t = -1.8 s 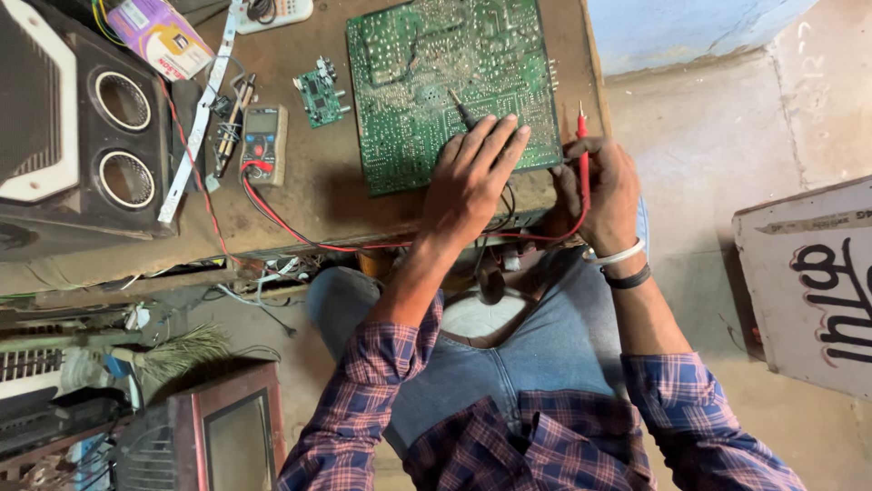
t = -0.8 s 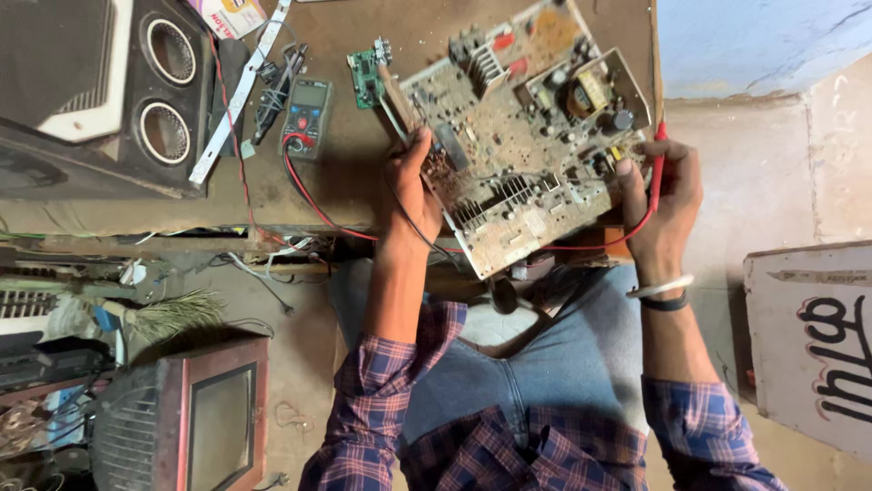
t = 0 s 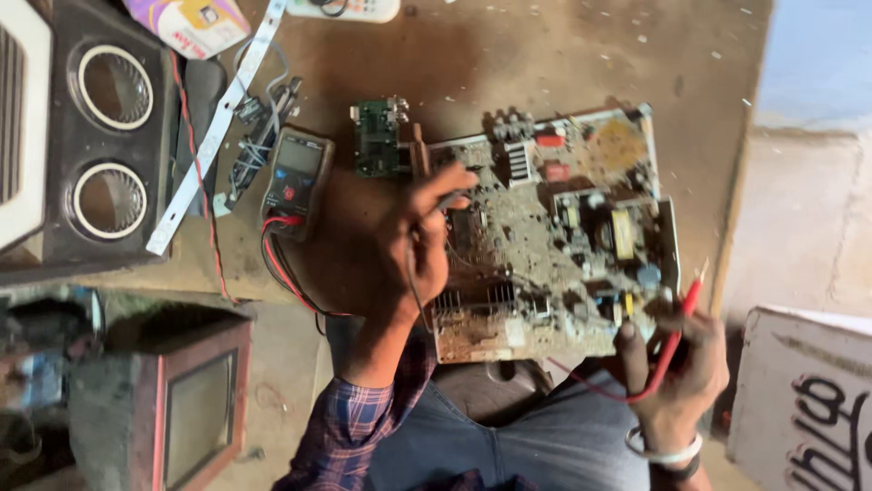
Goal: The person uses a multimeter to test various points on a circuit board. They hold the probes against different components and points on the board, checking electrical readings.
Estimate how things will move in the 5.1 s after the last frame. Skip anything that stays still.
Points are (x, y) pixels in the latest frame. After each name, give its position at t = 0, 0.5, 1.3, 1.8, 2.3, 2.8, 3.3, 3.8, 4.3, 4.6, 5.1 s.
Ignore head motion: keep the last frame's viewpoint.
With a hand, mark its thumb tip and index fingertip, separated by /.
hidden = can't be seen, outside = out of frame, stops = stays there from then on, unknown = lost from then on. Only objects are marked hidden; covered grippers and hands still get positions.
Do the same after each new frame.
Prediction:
large circuit board: (548, 235) (536, 263) (533, 267) (523, 283) (520, 285) (521, 288) (520, 288) (525, 284) (530, 289) (534, 291) (535, 301)
red multimeter probe: (679, 327) (666, 357) (695, 325) (608, 321) (610, 331) (614, 338) (612, 329) (614, 333) (604, 319) stops
black multimeter probe: (439, 206) (422, 236) (408, 225) (404, 225) (393, 236) (396, 240) (394, 242) (399, 240) (404, 250) (401, 256) (396, 265)
left hand: (422, 211)/(448, 165) (429, 219)/(454, 188) (411, 221)/(443, 192) (409, 213)/(441, 186) (401, 226)/(431, 194) (404, 223)/(433, 196) (403, 228)/(432, 203) (409, 230)/(437, 204) (410, 237)/(440, 208) (407, 251)/(433, 210) (395, 262)/(428, 223)
right hand: (628, 324)/(665, 320) (616, 349)/(656, 346) (741, 348)/(684, 276) (612, 336)/(608, 297) (589, 316)/(593, 289) (592, 314)/(595, 296) (587, 314)/(589, 295) (594, 318)/(594, 294) (599, 327)/(607, 306) (593, 317)/(600, 305) (596, 321)/(602, 300)

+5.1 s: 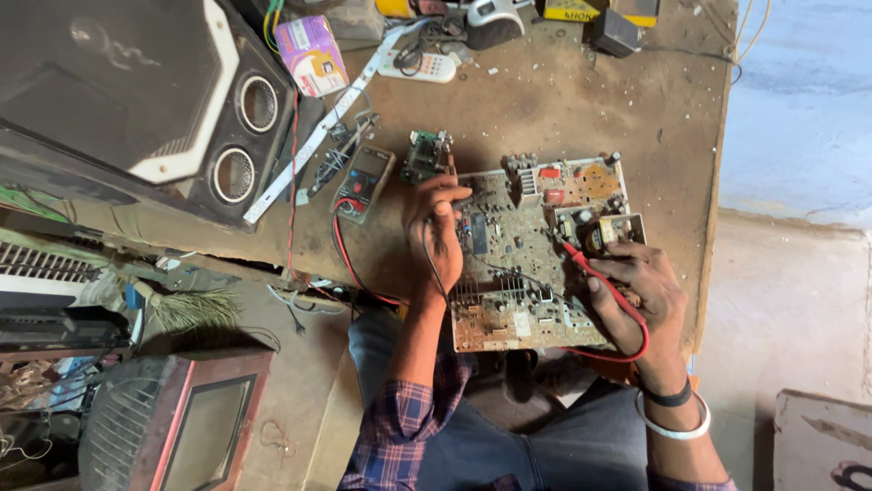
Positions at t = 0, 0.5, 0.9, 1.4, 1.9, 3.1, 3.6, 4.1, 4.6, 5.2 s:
red multimeter probe: (597, 277) (595, 269) (597, 270) (598, 272) (598, 272) (595, 269) (598, 274) (590, 274) (587, 279) (572, 261)
black multimeter probe: (439, 215) (435, 212) (439, 213) (445, 215) (446, 213) (447, 218) (454, 215) (466, 218) (458, 212) (451, 211)
left hand: (442, 204)/(466, 193) (435, 201)/(466, 194) (442, 202)/(467, 197) (450, 203)/(468, 205) (454, 200)/(474, 204) (474, 199)/(478, 193) (485, 201)/(489, 194) (498, 209)/(501, 187) (487, 196)/(492, 185) (480, 191)/(488, 184)
right hand: (592, 281)/(597, 263) (594, 280)/(601, 262) (598, 279)/(602, 262) (597, 278)/(603, 261) (595, 279)/(603, 262) (597, 277)/(600, 260) (592, 276)/(599, 260) (581, 277)/(589, 261) (583, 280)/(579, 266) (570, 276)/(573, 260)

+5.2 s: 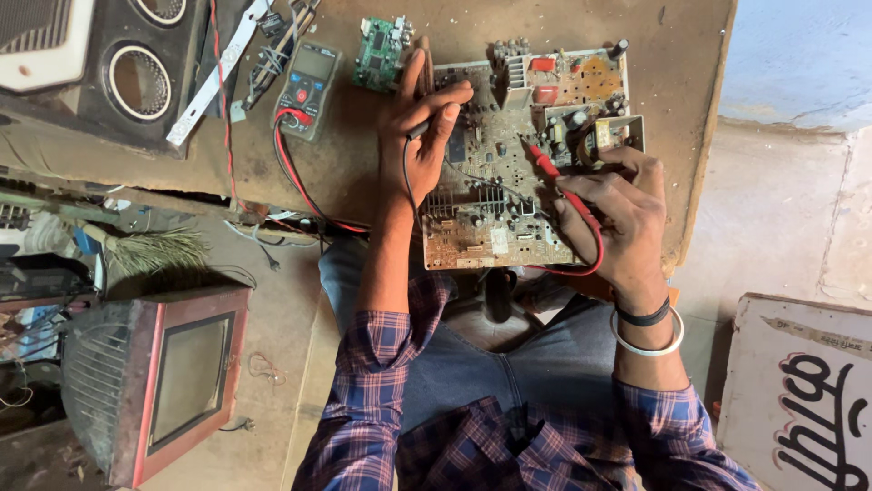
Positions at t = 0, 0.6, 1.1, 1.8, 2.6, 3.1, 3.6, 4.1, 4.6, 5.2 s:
right hand: (559, 201)/(563, 182) (564, 192)/(562, 175) (558, 195)/(555, 173) (560, 195)/(556, 174) (564, 201)/(566, 187) (561, 201)/(560, 188) (558, 195)/(555, 182) (555, 197)/(555, 179) (551, 196)/(549, 177) (549, 196)/(545, 176)

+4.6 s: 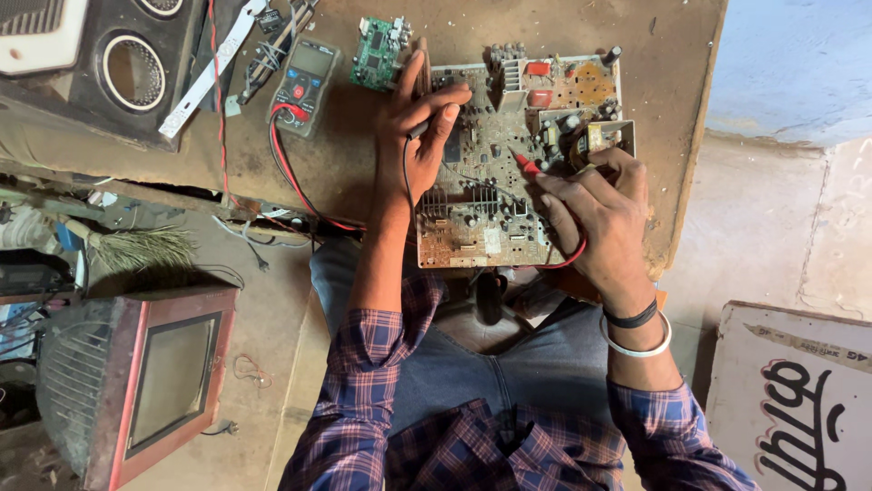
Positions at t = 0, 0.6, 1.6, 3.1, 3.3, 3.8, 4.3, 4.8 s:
large circuit board: (520, 161) (519, 161) (527, 159) (519, 164) (506, 157) (495, 157) (497, 159) (501, 162)
red multimeter probe: (542, 180) (540, 180) (542, 180) (540, 184) (526, 182) (515, 180) stops
black multimeter probe: (420, 130) (420, 128) (425, 125) (404, 119) (400, 122) (399, 125) (404, 125) (408, 120)
left hand: (456, 105)/(463, 97) (456, 105)/(463, 96) (459, 101)/(466, 90) (435, 99)/(452, 89) (433, 97)/(445, 88) (433, 99)/(440, 90) (437, 102)/(444, 92) (442, 98)/(449, 86)
right hand: (545, 197)/(543, 178) (543, 197)/(539, 176) (545, 188)/(542, 171) (533, 199)/(548, 177) (525, 194)/(528, 176) (517, 188)/(516, 177) (517, 191)/(513, 178) (518, 201)/(516, 182)

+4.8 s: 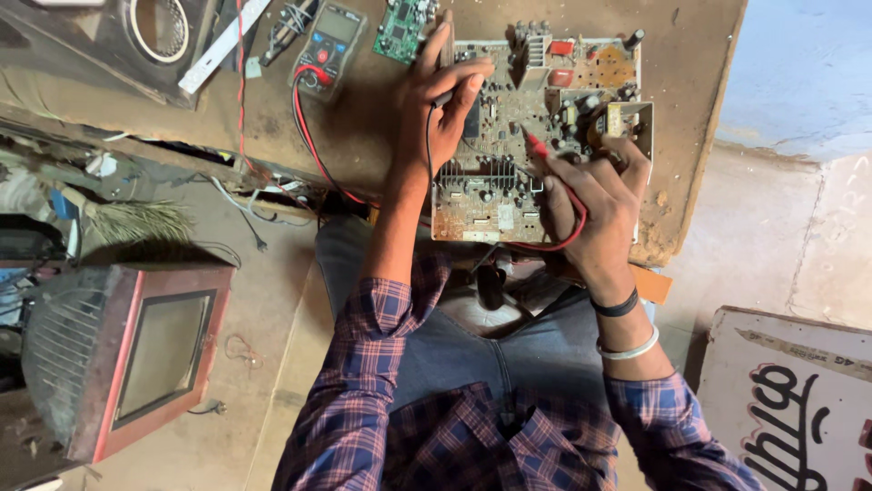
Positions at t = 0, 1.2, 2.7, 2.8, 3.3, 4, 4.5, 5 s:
large circuit board: (537, 142) (550, 138) (560, 142) (554, 139) (565, 134) stops
red multimeter probe: (552, 165) (668, 197) (686, 185) (676, 189) (694, 180) (691, 178) (699, 121) (705, 163)
right hand: (552, 181)/(553, 162) (650, 170)/(653, 168) (653, 156)/(646, 151) (648, 158)/(639, 154) (667, 174)/(678, 163) (661, 165)/(666, 157) (662, 129)/(670, 130) (674, 152)/(676, 151)

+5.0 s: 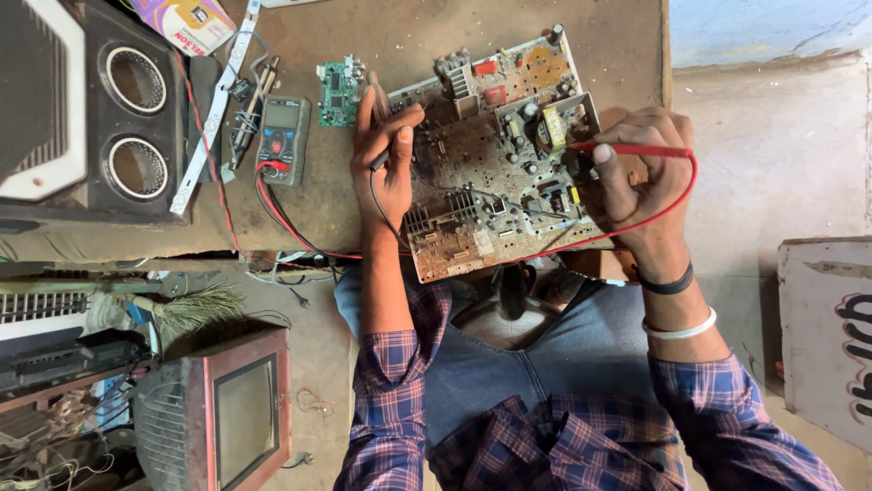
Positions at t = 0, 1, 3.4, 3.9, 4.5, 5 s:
large circuit board: (496, 158) (495, 158) (467, 192) (466, 193) (482, 171) (490, 178)
red multimeter probe: (635, 150) (607, 119) hidden hidden hidden (596, 158)
black multimeter probe: (381, 158) (380, 155) (388, 171) (388, 174) (384, 176) (384, 183)
left hand: (405, 126)/(417, 117) (403, 126)/(414, 119) (403, 156)/(404, 143) (401, 157)/(402, 143) (398, 158)/(397, 144) (398, 161)/(396, 148)
right hand: (601, 147)/(604, 144) (574, 140)/(590, 119) unknown

